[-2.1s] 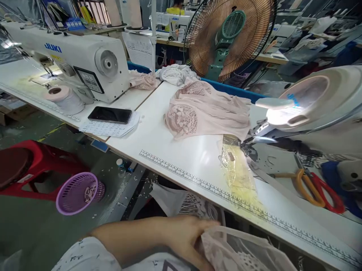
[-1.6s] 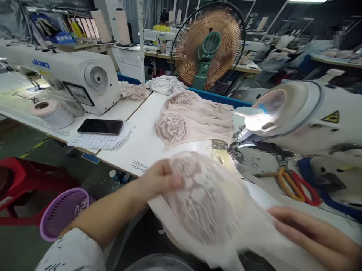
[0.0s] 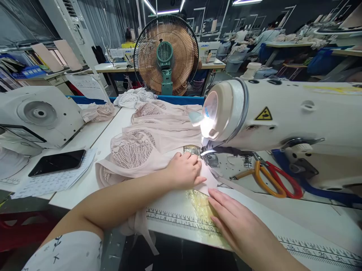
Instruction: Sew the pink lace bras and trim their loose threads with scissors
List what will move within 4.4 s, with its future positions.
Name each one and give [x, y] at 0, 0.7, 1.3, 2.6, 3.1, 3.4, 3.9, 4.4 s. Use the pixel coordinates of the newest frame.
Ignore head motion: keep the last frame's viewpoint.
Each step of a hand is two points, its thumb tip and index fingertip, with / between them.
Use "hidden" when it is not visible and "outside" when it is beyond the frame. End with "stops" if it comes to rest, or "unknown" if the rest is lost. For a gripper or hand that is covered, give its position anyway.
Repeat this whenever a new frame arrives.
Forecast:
pink lace bra: [150, 158] [149, 155] [148, 152] [147, 147] [139, 163] [147, 176] [157, 189] [158, 176]
left hand: [207, 180]/[198, 164] [197, 176]/[196, 176] [188, 171]/[197, 170] [179, 161]/[185, 157] [99, 159]/[108, 157] [123, 182]/[133, 167] [127, 159]/[122, 165] [191, 156]/[188, 152]
right hand: [215, 213]/[207, 200] [206, 201]/[199, 187] [206, 197]/[198, 186] [174, 216]/[168, 203] [132, 225]/[128, 225] [184, 234]/[165, 238] [218, 201]/[214, 210] [192, 194]/[185, 183]

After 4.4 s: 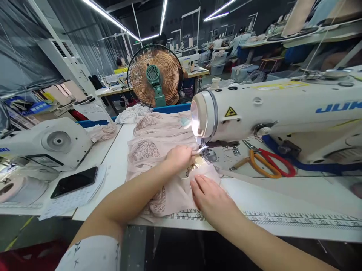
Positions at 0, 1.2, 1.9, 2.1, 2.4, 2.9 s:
pink lace bra: [167, 181] [168, 179] [167, 175] [164, 163] [163, 160] [159, 155]
left hand: [192, 156]/[189, 154] [202, 173]/[199, 167] [201, 169]/[199, 168] [205, 181]/[206, 175] [197, 174]/[202, 173] [193, 164]/[199, 164]
right hand: [199, 191]/[192, 182] [211, 192]/[203, 181] [207, 185]/[199, 175] [215, 181]/[206, 177] stops

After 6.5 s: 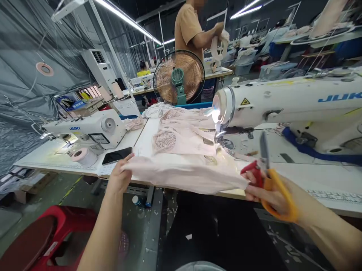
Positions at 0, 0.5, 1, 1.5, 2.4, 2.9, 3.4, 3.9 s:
pink lace bra: [181, 173] [215, 249] [203, 246] [199, 242] [227, 232] [225, 232] [228, 234] [232, 238]
scissors with orange and red handles: [269, 181] outside [276, 261] [264, 240] [285, 248] [299, 253] [298, 251] [297, 250]
left hand: [138, 162]/[136, 162] [195, 231]/[203, 227] [240, 242]/[239, 252] [235, 244]/[235, 251] [243, 227]/[237, 229] [236, 224]/[228, 203] [239, 224]/[232, 223] [230, 230]/[229, 228]
right hand: [238, 180]/[246, 180] outside unknown

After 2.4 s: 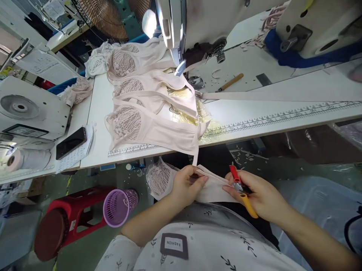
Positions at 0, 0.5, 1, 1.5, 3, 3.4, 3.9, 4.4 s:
pink lace bra: [192, 185] [191, 184] [194, 184] [203, 187] [188, 188] [186, 182] stops
scissors with orange and red handles: [245, 185] [253, 187] [251, 186] [244, 189] [249, 203] [269, 211] stops
left hand: [206, 176]/[202, 179] [201, 174]/[192, 158] [202, 176]/[198, 174] [195, 181]/[196, 179] [224, 194]/[213, 194] [227, 193]/[222, 196] [228, 190]/[223, 194] [227, 190]/[222, 193]

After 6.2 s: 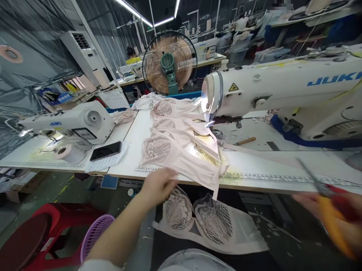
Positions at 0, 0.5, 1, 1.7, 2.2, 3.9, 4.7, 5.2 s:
pink lace bra: [178, 157] [179, 158] [195, 235] [179, 232] [176, 229] [202, 222] [211, 223] [230, 223]
scissors with orange and red handles: hidden [231, 159] [278, 256] [253, 226] [240, 218] hidden [258, 231] [274, 231]
left hand: [177, 179]/[179, 175] [146, 142]/[146, 140] [147, 222]/[148, 228] [217, 219]/[204, 224] [211, 220]/[198, 224] [229, 216]/[223, 218] [226, 213]/[222, 217] unknown

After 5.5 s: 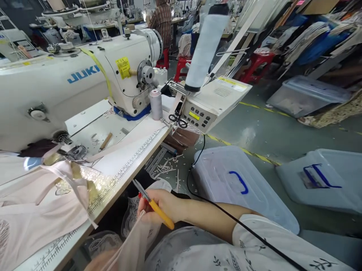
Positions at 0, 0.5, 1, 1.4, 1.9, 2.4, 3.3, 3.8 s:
pink lace bra: [133, 245] outside outside outside outside outside outside outside
scissors with orange and red handles: [150, 201] [153, 213] [147, 235] [143, 225] [142, 237] [136, 236] [153, 235] [158, 228]
right hand: [138, 230]/[142, 217] [137, 227]/[140, 224] [136, 251]/[135, 242] [126, 249]/[136, 246] [130, 259]/[133, 247] [121, 263]/[128, 245] [157, 261]/[164, 243] [160, 250]/[169, 229]

